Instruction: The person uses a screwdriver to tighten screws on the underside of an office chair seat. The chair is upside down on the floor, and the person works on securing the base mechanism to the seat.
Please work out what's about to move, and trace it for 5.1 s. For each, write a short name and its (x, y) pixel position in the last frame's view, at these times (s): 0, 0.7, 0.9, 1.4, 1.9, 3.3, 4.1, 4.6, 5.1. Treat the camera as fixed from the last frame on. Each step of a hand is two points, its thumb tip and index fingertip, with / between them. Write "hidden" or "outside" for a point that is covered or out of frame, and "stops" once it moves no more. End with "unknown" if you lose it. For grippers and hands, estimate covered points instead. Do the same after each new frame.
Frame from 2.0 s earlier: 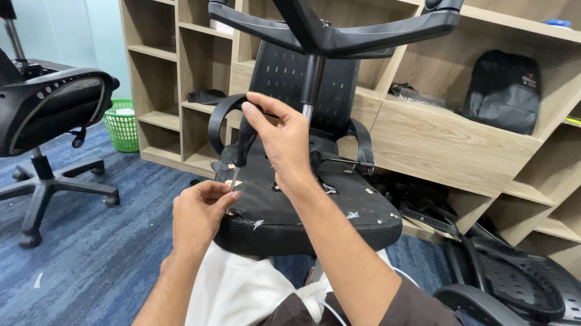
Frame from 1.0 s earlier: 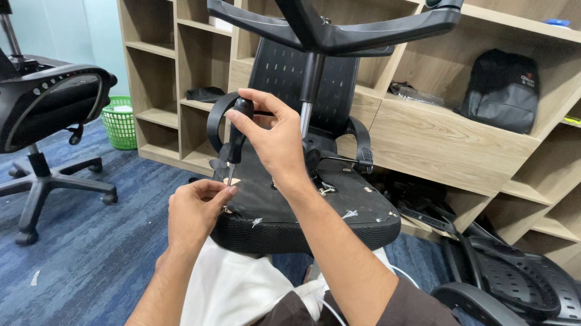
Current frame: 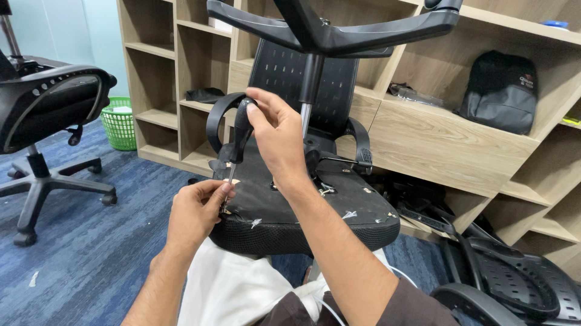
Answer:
right hand: (249, 108)/(246, 91) (239, 112)/(244, 94) (246, 108)/(250, 92) (245, 110)/(249, 92) (237, 111)/(245, 96) (238, 110)/(242, 92) (238, 111)/(244, 94) (240, 109)/(244, 93) (242, 108)/(243, 87)

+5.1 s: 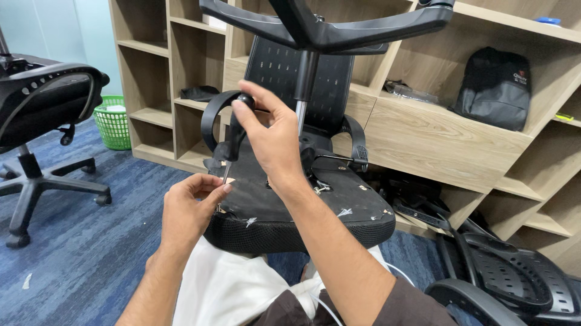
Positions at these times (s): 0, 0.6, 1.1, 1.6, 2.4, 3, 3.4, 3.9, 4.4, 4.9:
right hand: (235, 105)/(236, 83) (246, 104)/(239, 89) (234, 106)/(239, 87) (231, 109)/(240, 89) (231, 111)/(237, 89) (243, 105)/(242, 81) (241, 106)/(243, 79) (243, 108)/(242, 85) (228, 110)/(233, 86) (224, 113)/(234, 87)

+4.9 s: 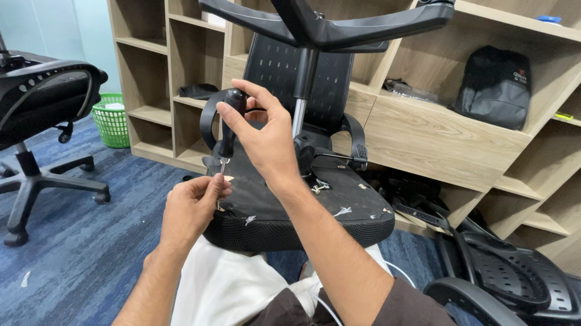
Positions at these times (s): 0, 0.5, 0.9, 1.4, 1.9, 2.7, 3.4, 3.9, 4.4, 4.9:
black-handled screwdriver: (227, 139) (231, 138) (232, 138) (236, 138) (241, 139) (233, 137) (233, 136) (232, 135) stops
right hand: (222, 111)/(233, 85) (229, 111)/(237, 86) (230, 111)/(237, 86) (248, 103)/(252, 76) (228, 123)/(251, 92) (216, 164)/(215, 163) (229, 136)/(235, 117) (223, 140)/(228, 120) (219, 141)/(222, 127) (219, 141)/(221, 120)

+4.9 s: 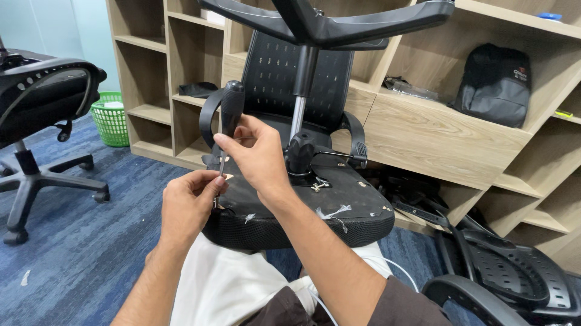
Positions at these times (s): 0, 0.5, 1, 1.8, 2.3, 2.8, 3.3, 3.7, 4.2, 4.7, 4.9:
black-handled screwdriver: (227, 131) (226, 131) (231, 132) (231, 129) (234, 131) (231, 130) (230, 131) (230, 130) (233, 135) (240, 130) (241, 129)
left hand: (220, 179)/(221, 175) (222, 178)/(221, 176) (225, 179)/(223, 177) (225, 183)/(222, 184) (226, 181)/(227, 184) (217, 191)/(220, 186) (216, 192)/(223, 188) (221, 191)/(225, 189) (226, 203)/(229, 192) stops
right hand: (218, 139)/(220, 117) (217, 138)/(220, 114) (216, 135)/(224, 115) (218, 136)/(227, 111) (230, 132)/(228, 111) (221, 133)/(235, 104) (218, 138)/(228, 114) (219, 134)/(228, 113) (231, 136)/(239, 106) (239, 131)/(248, 104) (240, 131)/(250, 102)

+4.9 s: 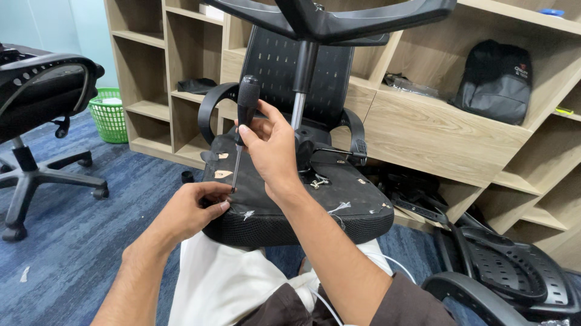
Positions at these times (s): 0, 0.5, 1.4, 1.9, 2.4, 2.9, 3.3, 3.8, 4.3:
black-handled screwdriver: (242, 127) (241, 124) (235, 127) (232, 127) (228, 129) (226, 125) (220, 125) stops
left hand: (227, 206)/(232, 191) (214, 192)/(220, 185) (215, 195)/(219, 187) (215, 191)/(221, 188) (217, 185)/(220, 186) (219, 179)/(229, 182) (220, 180)/(234, 184) (223, 182)/(225, 180) (220, 177)/(227, 179)
right hand: (242, 128)/(251, 100) (239, 127)/(250, 98) (228, 130)/(241, 99) (226, 131)/(237, 102) (208, 132)/(225, 122) (208, 131)/(213, 120) (213, 130)/(210, 120) stops

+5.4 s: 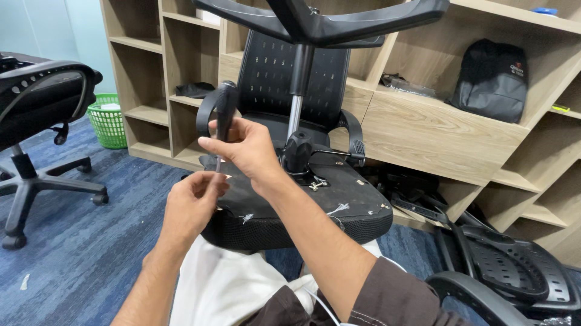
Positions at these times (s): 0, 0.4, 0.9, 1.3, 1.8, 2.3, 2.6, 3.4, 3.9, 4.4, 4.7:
black-handled screwdriver: (222, 132) (218, 130) (203, 130) (225, 134) (225, 133) (222, 133) (223, 133) (227, 135) (231, 135) (221, 134) (227, 137)
right hand: (203, 140)/(209, 128) (209, 136)/(206, 122) (208, 137)/(203, 120) (209, 145)/(212, 127) (208, 142)/(213, 131) (208, 147)/(212, 132) (215, 142)/(211, 132) (207, 148)/(210, 135) (209, 144)/(212, 134) (213, 141)/(210, 133) (204, 148)/(209, 134)

